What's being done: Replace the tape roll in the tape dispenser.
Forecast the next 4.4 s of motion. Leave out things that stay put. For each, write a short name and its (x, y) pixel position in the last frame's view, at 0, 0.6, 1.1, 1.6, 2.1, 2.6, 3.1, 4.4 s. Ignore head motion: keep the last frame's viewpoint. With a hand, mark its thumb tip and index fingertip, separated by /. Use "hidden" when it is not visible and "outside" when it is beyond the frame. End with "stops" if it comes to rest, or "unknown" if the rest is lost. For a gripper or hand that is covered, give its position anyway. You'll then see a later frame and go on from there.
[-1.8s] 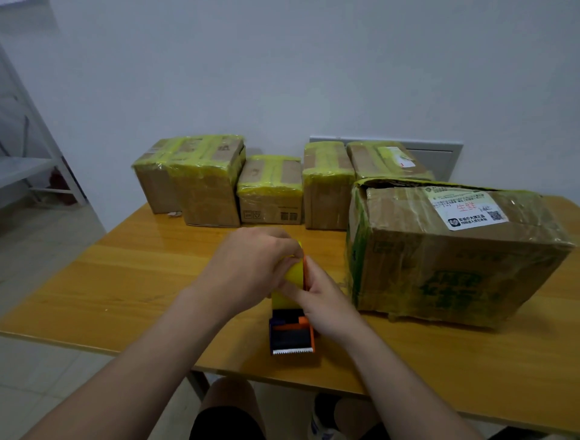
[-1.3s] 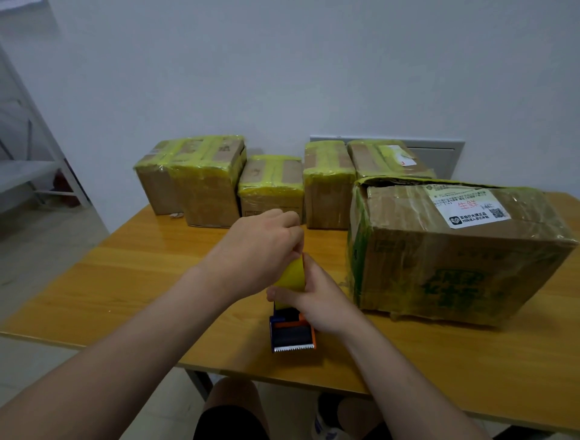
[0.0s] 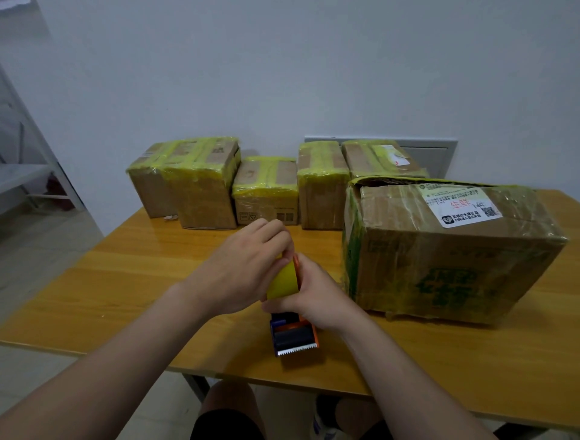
blue and orange tape dispenser: (293, 327) (297, 330) (310, 330) (318, 330) (313, 330) (312, 322) (310, 327) (305, 329)
left hand: (292, 256)/(286, 257) (277, 227)/(276, 233) (272, 230)/(274, 238) (261, 231)/(266, 238) (287, 255)/(270, 246) (276, 260)/(257, 240) (276, 256)/(269, 257) (256, 212)/(257, 227)
right hand: (261, 307)/(271, 263) (267, 306)/(271, 264) (276, 308)/(274, 274) (280, 307)/(274, 275) (273, 308)/(276, 281) (273, 303)/(278, 288) (269, 306)/(271, 270) (260, 279)/(269, 273)

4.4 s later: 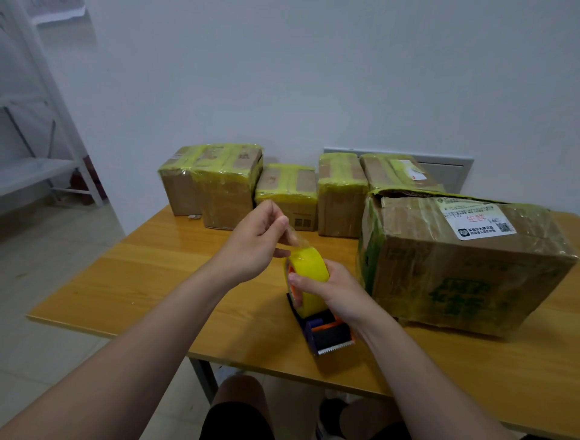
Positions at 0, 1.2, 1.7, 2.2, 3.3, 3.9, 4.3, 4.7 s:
blue and orange tape dispenser: (323, 327) (335, 346) (331, 342) (299, 325) (295, 317) (317, 311) (354, 209) (333, 242)
yellow tape roll: (307, 277) (310, 286) (317, 294) (304, 286) (306, 262) (315, 256) (314, 230) (310, 233)
left hand: (283, 215)/(284, 229) (303, 244)/(292, 204) (307, 229)/(295, 191) (294, 221)/(278, 187) (319, 166)/(296, 121) (334, 162)/(308, 111) (337, 133)/(306, 78) (342, 116)/(306, 57)
right hand: (284, 277)/(291, 273) (292, 311)/(299, 290) (321, 294)/(302, 286) (341, 334)/(293, 273) (310, 328)/(306, 236) (324, 325)/(305, 247) (339, 274)/(307, 237) (352, 256)/(325, 243)

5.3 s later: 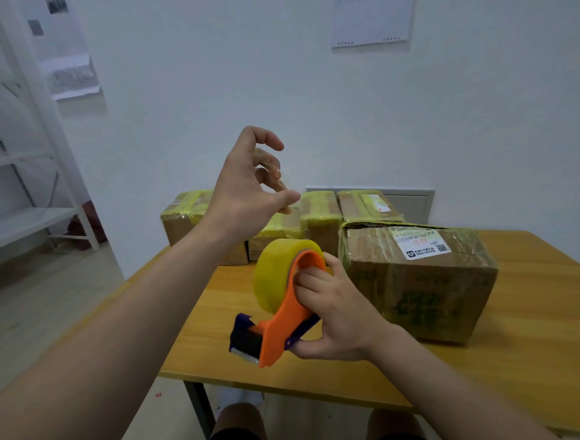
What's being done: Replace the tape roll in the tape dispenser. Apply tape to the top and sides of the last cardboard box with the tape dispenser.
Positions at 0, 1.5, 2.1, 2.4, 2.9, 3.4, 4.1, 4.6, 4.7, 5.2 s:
blue and orange tape dispenser: (285, 318) (409, 205) (449, 155) (424, 178) (399, 199) (399, 208) stops
yellow tape roll: (285, 275) (393, 257) (468, 190) (454, 201) (433, 211) (432, 221) stops
left hand: (298, 195)/(280, 150) (337, 148)/(318, 119) (349, 171)/(328, 160) (342, 206)/(320, 200) (335, 235)/(315, 231) (336, 217)/(313, 205) (332, 258)/(323, 256) (367, 220)/(351, 217) (362, 241)/(340, 234) (378, 275)/(372, 222)
right hand: (279, 339)/(285, 301) (416, 226)/(377, 228) (477, 170)/(462, 179) (436, 171)/(434, 178) (405, 186)/(395, 185) (400, 187)/(401, 196) (394, 192)/(394, 201) stops

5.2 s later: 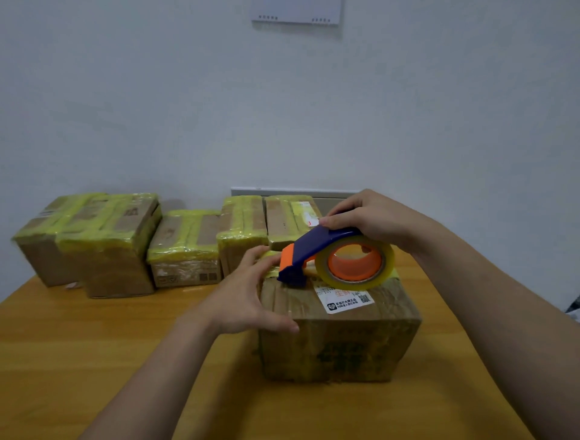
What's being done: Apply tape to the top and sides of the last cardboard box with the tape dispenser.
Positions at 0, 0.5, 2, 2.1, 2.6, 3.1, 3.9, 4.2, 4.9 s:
blue and orange tape dispenser: (319, 243) (346, 243) (363, 258) (352, 259) (353, 261) (380, 267) (398, 301) (378, 282) (371, 229)
yellow tape roll: (355, 259) (387, 264) (400, 280) (388, 282) (385, 286) (421, 281) (414, 295) (417, 294) (376, 272)
large cardboard box with green print: (337, 319) (303, 328) (283, 334) (270, 333) (258, 327) (260, 329) (257, 334) (258, 333) (267, 332)
left hand: (298, 329)/(294, 254) (255, 332)/(262, 260) (301, 340)/(313, 282) (289, 345)/(298, 281) (345, 342)/(303, 256) (353, 342)/(317, 259) (353, 348)/(318, 261) (355, 348)/(342, 275) (278, 276)/(246, 242)
right hand: (317, 218)/(320, 229) (344, 218)/(346, 230) (369, 239)/(364, 242) (359, 239)/(354, 242) (361, 242)/(356, 247) (380, 248)/(383, 257) (365, 270)/(377, 262) (373, 264)/(382, 264) (393, 222)/(385, 232)

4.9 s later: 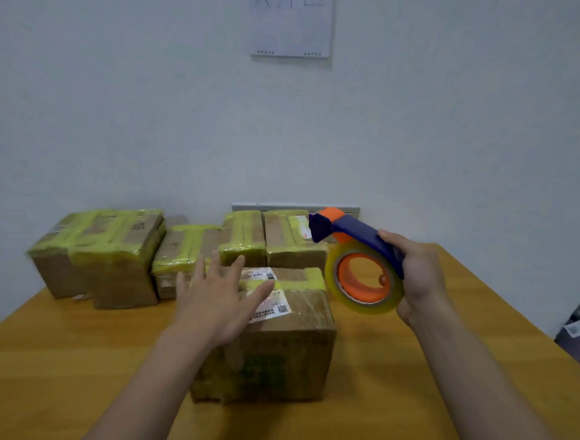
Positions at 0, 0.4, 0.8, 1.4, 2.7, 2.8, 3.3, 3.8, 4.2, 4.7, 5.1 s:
blue and orange tape dispenser: (358, 238) (322, 234) (361, 238) (381, 249) (350, 300) (347, 310) (336, 320) (353, 322) (366, 322) (343, 327) (345, 326)
yellow tape roll: (363, 278) (330, 275) (369, 290) (395, 303) (375, 345) (374, 355) (364, 357) (388, 360) (407, 353) (384, 353) (383, 354)
large cardboard box with green print: (265, 333) (260, 342) (272, 343) (297, 341) (289, 373) (289, 373) (289, 373) (289, 373) (289, 373) (280, 353) (287, 346)
left hand: (275, 282)/(246, 252) (260, 299)/(243, 264) (283, 305)/(261, 264) (285, 363)/(322, 297) (264, 317)/(284, 290) (271, 308)/(282, 305) (267, 326)/(277, 317) (241, 335)/(245, 330) (255, 326)/(254, 331) (254, 321)/(241, 310) (246, 301)/(252, 263)
right hand: (378, 232)/(371, 240) (342, 233)/(330, 245) (378, 252)/(380, 271) (398, 261)/(374, 265) (381, 273)/(354, 264) (375, 285)/(346, 271) (360, 295)/(336, 285) (368, 303)/(350, 294) (379, 305)/(364, 288) (352, 313)/(339, 296) (354, 312)/(341, 302)

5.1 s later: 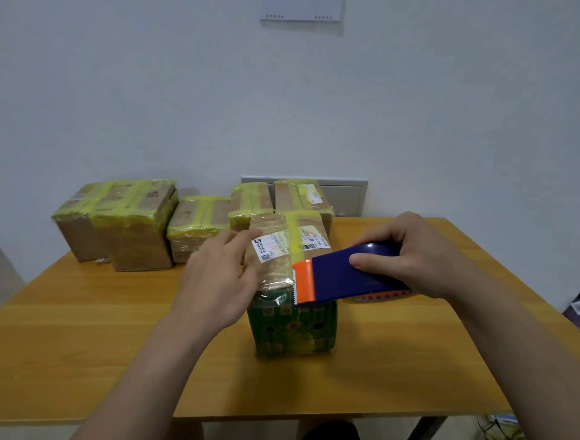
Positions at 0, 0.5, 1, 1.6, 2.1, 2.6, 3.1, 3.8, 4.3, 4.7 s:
blue and orange tape dispenser: (346, 273) (371, 275) (406, 280) (384, 271) (359, 211) (324, 189) (327, 197) (345, 198) (375, 202) (389, 208)
yellow tape roll: (381, 297) (407, 299) (443, 304) (399, 272) (363, 246) (319, 226) (325, 233) (347, 235) (384, 242) (400, 248)
large cardboard box with green print: (292, 286) (296, 285) (301, 285) (301, 283) (293, 278) (285, 278) (290, 274) (310, 292) (300, 297) (302, 292)
left hand: (254, 255)/(259, 221) (300, 243)/(307, 231) (307, 246)/(308, 233) (357, 268)/(306, 230) (349, 296)/(321, 249) (282, 258)/(285, 259) (285, 258)/(288, 270) (300, 324)/(296, 289) (357, 286)/(339, 246) (384, 314)/(347, 277)
right hand: (354, 259)/(344, 253) (379, 259)/(371, 256) (413, 265)/(406, 262) (381, 253)/(385, 257) (378, 200)/(377, 197) (346, 187)/(338, 188) (352, 194)/(342, 195) (364, 186)/(357, 188) (402, 186)/(396, 187) (416, 191)/(411, 189)

